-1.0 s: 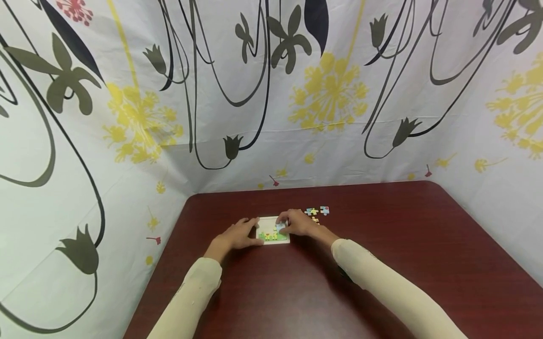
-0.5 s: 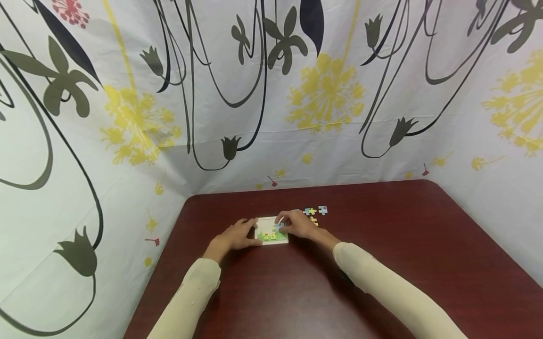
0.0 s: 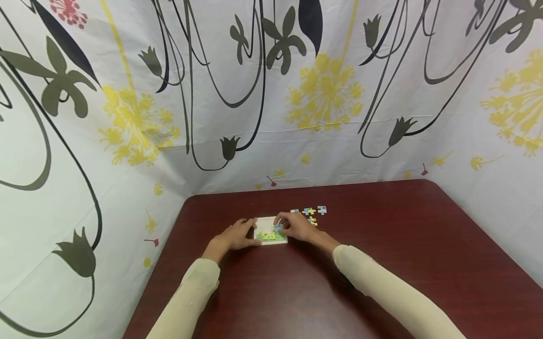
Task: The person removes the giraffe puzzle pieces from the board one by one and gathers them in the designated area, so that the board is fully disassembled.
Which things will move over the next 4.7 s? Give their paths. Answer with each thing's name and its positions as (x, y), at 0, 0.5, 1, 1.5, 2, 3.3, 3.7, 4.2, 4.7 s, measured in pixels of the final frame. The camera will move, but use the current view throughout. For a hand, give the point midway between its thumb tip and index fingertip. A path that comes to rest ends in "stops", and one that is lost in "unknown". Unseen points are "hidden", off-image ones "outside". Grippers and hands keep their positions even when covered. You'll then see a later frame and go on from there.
light blue puzzle piece: (278, 228) (279, 225) (296, 218) (318, 214) (324, 217) hidden hidden (323, 221) (323, 221)
right hand: (281, 229) (281, 226) (301, 217) (323, 214) (328, 217) (323, 218) (306, 221) (284, 229) (270, 232)

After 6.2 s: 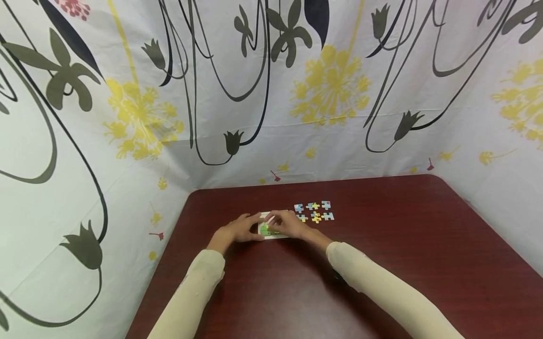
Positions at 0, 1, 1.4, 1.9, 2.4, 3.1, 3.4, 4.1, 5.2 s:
lime green corner puzzle piece: (266, 229) (295, 225) (300, 229) stops
yellow and green puzzle piece: (274, 231) (274, 231) (274, 231) (274, 231) (274, 231) (274, 231) (274, 231) (273, 230) (305, 223)
right hand: (272, 225) (303, 222) (307, 225) (307, 225) (294, 227) (283, 229) (283, 231) (282, 230) (314, 222)

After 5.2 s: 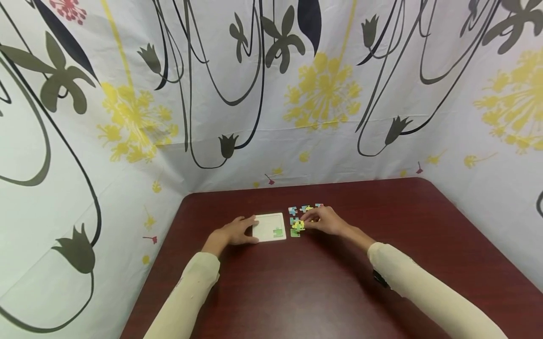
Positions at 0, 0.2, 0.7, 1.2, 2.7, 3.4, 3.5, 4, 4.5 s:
yellow and green puzzle piece: (299, 225) (303, 228) (308, 231) (309, 233) hidden hidden hidden hidden (310, 234)
pale green corner puzzle piece: (278, 233) (278, 233) (278, 233) (278, 233) (278, 232) (277, 232) (277, 231) (278, 230) (292, 228)
right hand: (308, 223) (313, 225) (319, 228) (319, 229) (286, 230) (282, 231) (282, 231) (284, 227) (299, 223)

